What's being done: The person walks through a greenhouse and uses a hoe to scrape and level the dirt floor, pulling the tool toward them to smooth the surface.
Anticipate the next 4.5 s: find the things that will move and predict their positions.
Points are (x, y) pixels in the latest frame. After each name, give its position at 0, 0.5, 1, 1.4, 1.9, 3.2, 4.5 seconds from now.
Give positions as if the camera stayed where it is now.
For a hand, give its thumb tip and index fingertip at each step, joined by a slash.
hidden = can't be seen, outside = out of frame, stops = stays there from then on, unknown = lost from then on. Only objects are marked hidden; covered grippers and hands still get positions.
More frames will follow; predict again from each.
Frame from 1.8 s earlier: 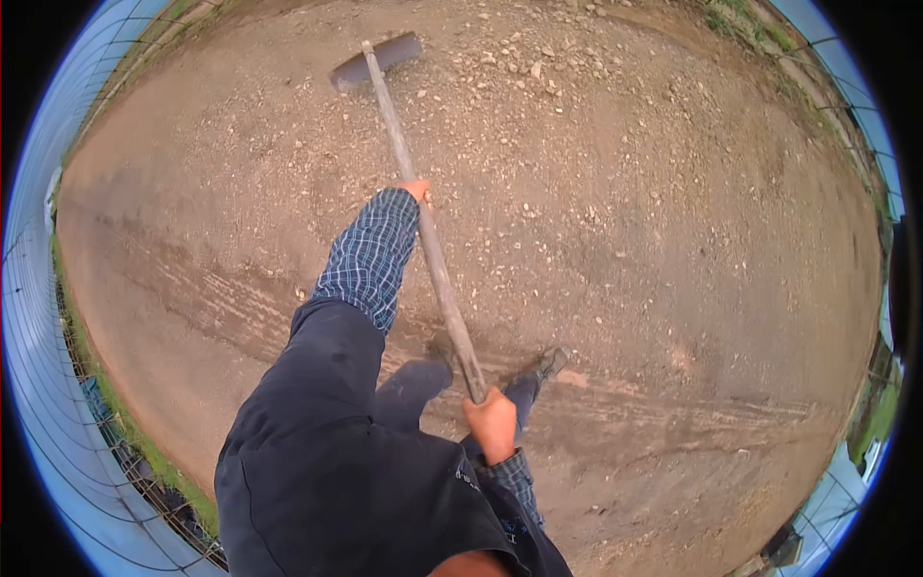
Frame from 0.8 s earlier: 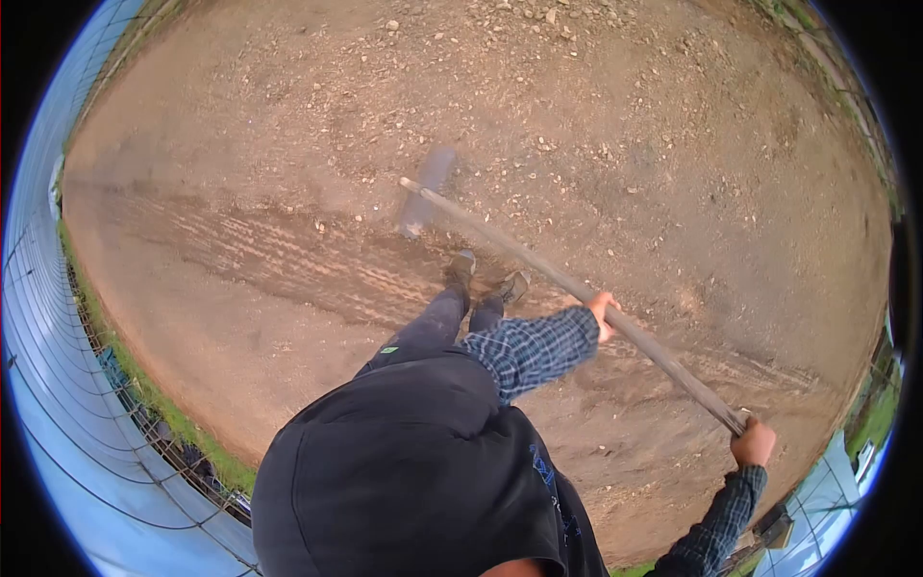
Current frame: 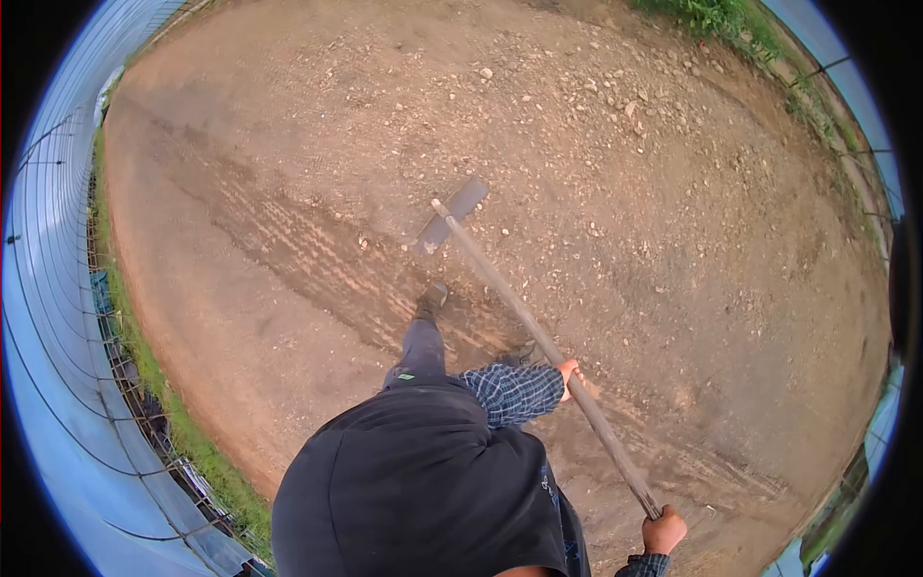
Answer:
long wooden-handled hoe: (519, 307) (379, 179) (419, 250) (397, 247) (342, 227) (310, 206) (343, 191)
left hand: (578, 362)/(574, 366) (414, 208)/(410, 212) (476, 314)/(473, 317) (453, 292)/(451, 296) (392, 260)/(392, 266) (321, 279)/(319, 280) (318, 270)/(320, 270)
right hand: (655, 515)/(660, 518) (454, 359)/(458, 359) (540, 518)/(545, 523) (537, 446)/(542, 448) (454, 402)/(459, 402) (267, 401)/(283, 411) (262, 390)/(267, 398)

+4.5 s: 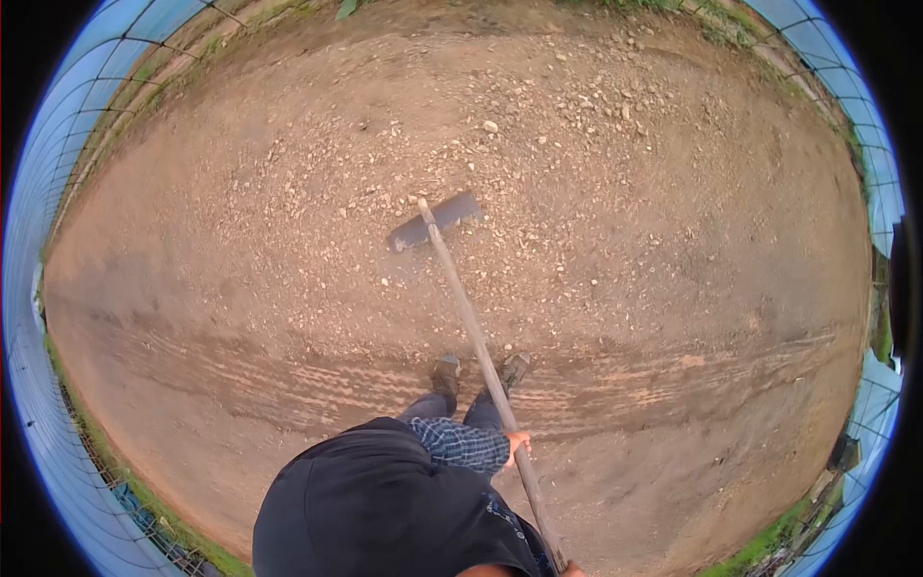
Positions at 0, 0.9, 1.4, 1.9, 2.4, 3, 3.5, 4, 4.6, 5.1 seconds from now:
long wooden-handled hoe: (477, 339) (548, 323) (557, 214) (582, 287) (572, 247) (519, 303) (349, 208) (399, 322) (287, 291) (362, 390)
left hand: (530, 438)/(527, 435) (574, 416)/(570, 418) (556, 251)/(553, 255) (596, 373)/(592, 376) (578, 295)/(576, 301) (583, 372)/(581, 377) (387, 236)/(389, 244) (471, 388)/(466, 395) (346, 329)/(345, 336) (440, 439)/(441, 442)
right hand: (555, 567)/(565, 568) (581, 548)/(586, 549) (579, 417)/(588, 419) (577, 510)/(584, 513) (584, 451)/(590, 453) (641, 488)/(650, 484) (450, 384)/(464, 383) (543, 513)/(558, 510) (415, 477)/(429, 476) outside/(557, 573)

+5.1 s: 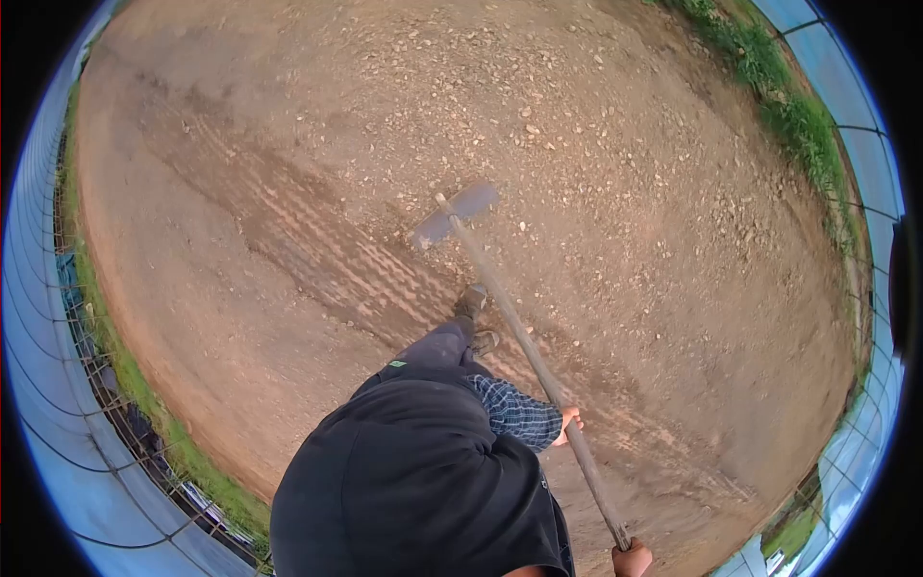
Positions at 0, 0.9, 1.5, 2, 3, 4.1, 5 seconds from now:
long wooden-handled hoe: (519, 329) (454, 275) (375, 109) (418, 200) (463, 183) (392, 194) (308, 140)
left hand: (578, 408)/(575, 410) (502, 362)/(499, 364) (397, 176)/(393, 181) (417, 317)/(414, 318) (439, 275)/(434, 275) (425, 268)/(421, 270) (326, 199)/(319, 201)
right hand: (615, 544)/(624, 543) (518, 512)/(530, 513) (373, 339)/(386, 346) (362, 461)/(375, 471) (363, 406)/(373, 417) (446, 467)/(458, 472) (294, 393)/(306, 397)

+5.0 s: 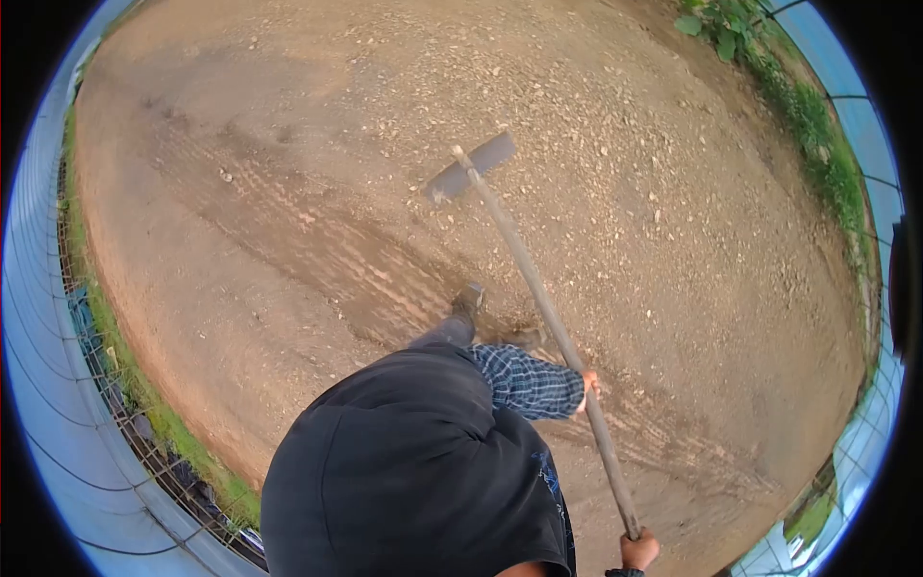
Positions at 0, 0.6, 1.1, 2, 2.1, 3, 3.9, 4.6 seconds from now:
long wooden-handled hoe: (537, 288) (559, 325) (444, 270) (297, 145) (292, 142) (287, 177) (317, 79) (353, 170)
left hand: (597, 378)/(594, 382) (617, 386)/(615, 390) (484, 302)/(484, 308) (339, 178)/(339, 184) (329, 174)/(328, 179) (331, 221)/(328, 225) (331, 102)/(330, 115) (312, 262)/(309, 263)
right hand: (628, 538)/(637, 536) (678, 522)/(685, 518) (570, 462)/(580, 458) (372, 314)/(384, 314) (365, 315)/(378, 315) (340, 379)/(354, 385) (276, 218)/(286, 226) (237, 372)/(241, 385)

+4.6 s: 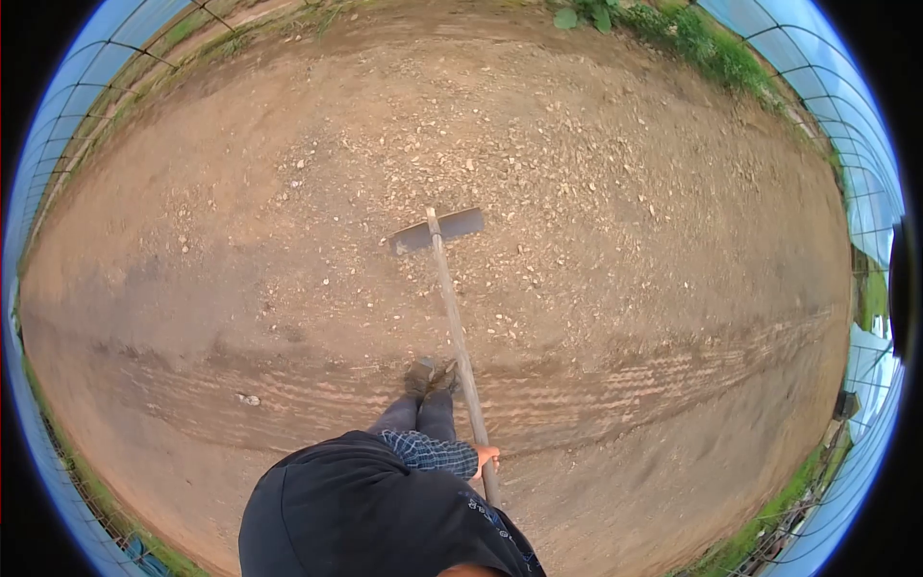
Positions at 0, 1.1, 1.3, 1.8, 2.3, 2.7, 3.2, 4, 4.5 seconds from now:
long wooden-handled hoe: (460, 346) (521, 310) (526, 277) (501, 270) (419, 351) (261, 309) (271, 356) (233, 367) (349, 388)
left hand: (498, 449)/(495, 451) (528, 401)/(524, 405) (532, 338)/(528, 342) (534, 355)/(532, 363) (508, 403)/(511, 407) (315, 324)/(318, 329) (321, 364)/(324, 369) (272, 367)/(270, 373) (406, 433)/(404, 437)
right hand: (499, 572)/(508, 576) (511, 528)/(516, 531) (521, 484)/(527, 486) (540, 498)/(546, 498) (620, 502)/(630, 495) (384, 426)/(396, 418) (483, 489)/(494, 482) (395, 484)/(401, 482) outside

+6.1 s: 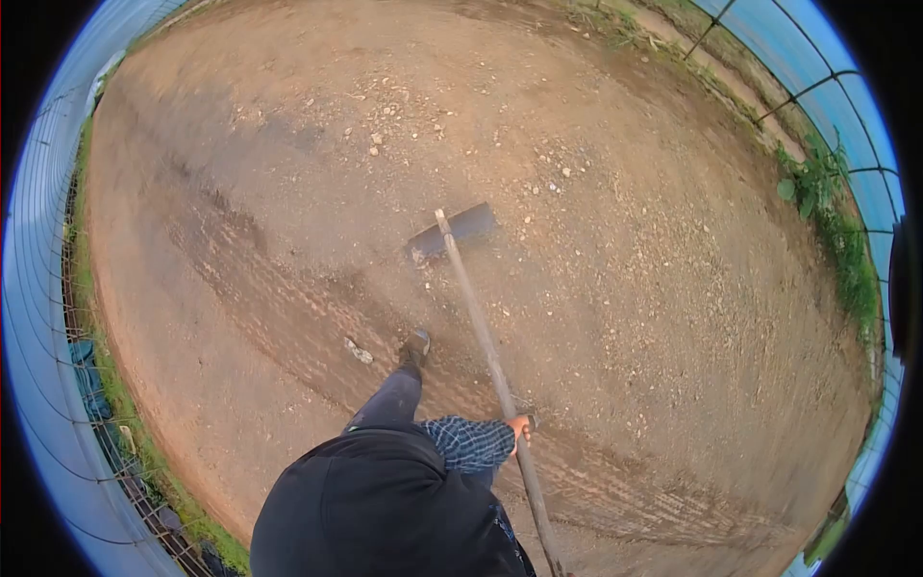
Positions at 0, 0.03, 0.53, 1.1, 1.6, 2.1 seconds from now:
long wooden-handled hoe: (487, 343) (476, 328) (400, 202) (475, 299) (505, 226) (535, 334)
left hand: (529, 420)/(526, 425) (517, 403)/(514, 408) (429, 258)/(427, 267) (479, 398)/(472, 400) (498, 281)/(495, 287) (511, 432)/(505, 432)
right hand: outside (542, 565)/(551, 565) (435, 441)/(450, 448) (423, 543)/(431, 551) (458, 446)/(466, 452) (438, 543)/(440, 547)

